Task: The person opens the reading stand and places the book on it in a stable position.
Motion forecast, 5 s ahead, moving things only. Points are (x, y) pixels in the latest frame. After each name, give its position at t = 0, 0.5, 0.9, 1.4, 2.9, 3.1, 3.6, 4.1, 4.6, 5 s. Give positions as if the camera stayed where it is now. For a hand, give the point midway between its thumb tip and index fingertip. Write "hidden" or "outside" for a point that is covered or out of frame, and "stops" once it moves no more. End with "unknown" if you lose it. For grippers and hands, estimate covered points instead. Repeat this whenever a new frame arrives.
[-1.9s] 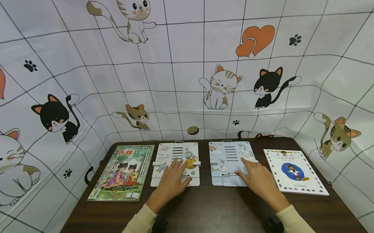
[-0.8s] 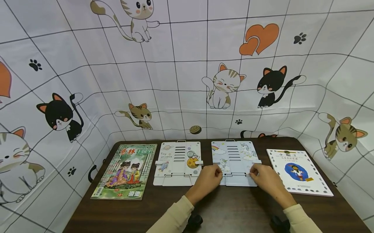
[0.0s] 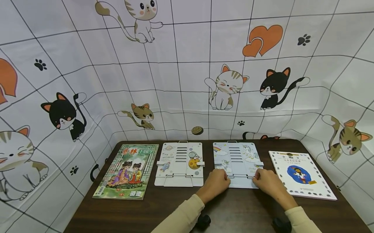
pale blue unicorn reading stand: (237, 163) (237, 163) (237, 163) (238, 163) (238, 163) (238, 163) (238, 163) (239, 158) stops
left hand: (223, 181) (225, 179) (225, 179) (226, 179) (215, 158) (215, 159) (214, 157) (214, 153) (215, 151) (215, 148)
right hand: (252, 179) (252, 179) (253, 181) (253, 181) (259, 159) (257, 159) (257, 158) (260, 156) (262, 158) (261, 162)

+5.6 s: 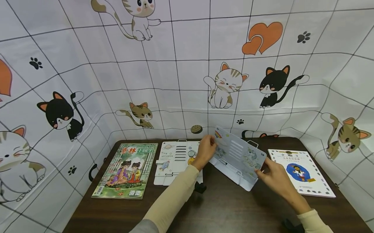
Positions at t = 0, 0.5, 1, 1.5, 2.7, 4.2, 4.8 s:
pale blue unicorn reading stand: (236, 157) (229, 159) (222, 159) (223, 157) (224, 158) (232, 154) (232, 154)
left hand: (214, 141) (216, 135) (216, 133) (216, 138) (219, 154) (209, 139) (209, 140)
right hand: (252, 165) (236, 175) (224, 174) (222, 173) (235, 145) (255, 137) (244, 170)

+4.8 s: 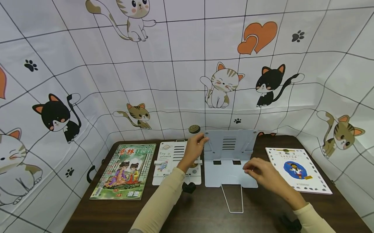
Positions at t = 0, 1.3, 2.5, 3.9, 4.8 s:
pale blue unicorn reading stand: (229, 153) (229, 154) (230, 155) (231, 161) (231, 161)
left hand: (207, 140) (206, 140) (205, 145) (208, 155) (207, 157)
right hand: (241, 169) (234, 208) (235, 174) (239, 171) (258, 153)

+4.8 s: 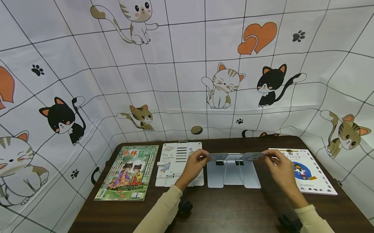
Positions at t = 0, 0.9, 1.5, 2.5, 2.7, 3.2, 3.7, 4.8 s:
pale blue unicorn reading stand: (234, 161) (235, 162) (236, 161) (234, 164) (235, 163) (236, 164) (238, 162) (236, 150)
left hand: (209, 157) (221, 170) (232, 179) (232, 141) (237, 139) (240, 136) (230, 134) (213, 139)
right hand: (260, 154) (250, 136) (244, 134) (237, 176) (237, 176) (238, 176) (252, 171) (258, 136)

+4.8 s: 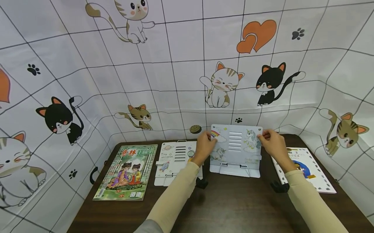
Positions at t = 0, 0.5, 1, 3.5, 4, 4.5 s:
pale blue unicorn reading stand: (235, 150) (230, 145) (229, 144) (229, 162) stops
white book with blue circle on cover: (302, 169) (302, 169) (302, 169) (288, 175) (286, 174) (280, 168)
left hand: (212, 138) (207, 136) (207, 134) (267, 176) (265, 178) (257, 172)
right hand: (257, 135) (250, 130) (251, 131) (299, 175) (299, 172) (297, 163)

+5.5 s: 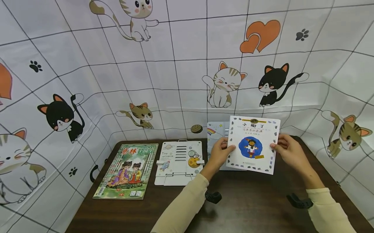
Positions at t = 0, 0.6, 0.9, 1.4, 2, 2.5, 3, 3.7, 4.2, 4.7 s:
white book with blue circle on cover: (252, 145) (238, 131) (235, 128) (233, 131) (232, 141) stops
left hand: (232, 143) (219, 131) (215, 127) (214, 130) (213, 140) (212, 140) (210, 141) (187, 145) (168, 165) (164, 178)
right hand: (269, 140) (255, 127) (251, 123) (248, 126) (247, 135) (248, 137) (248, 136) (225, 147) (199, 166) (192, 178)

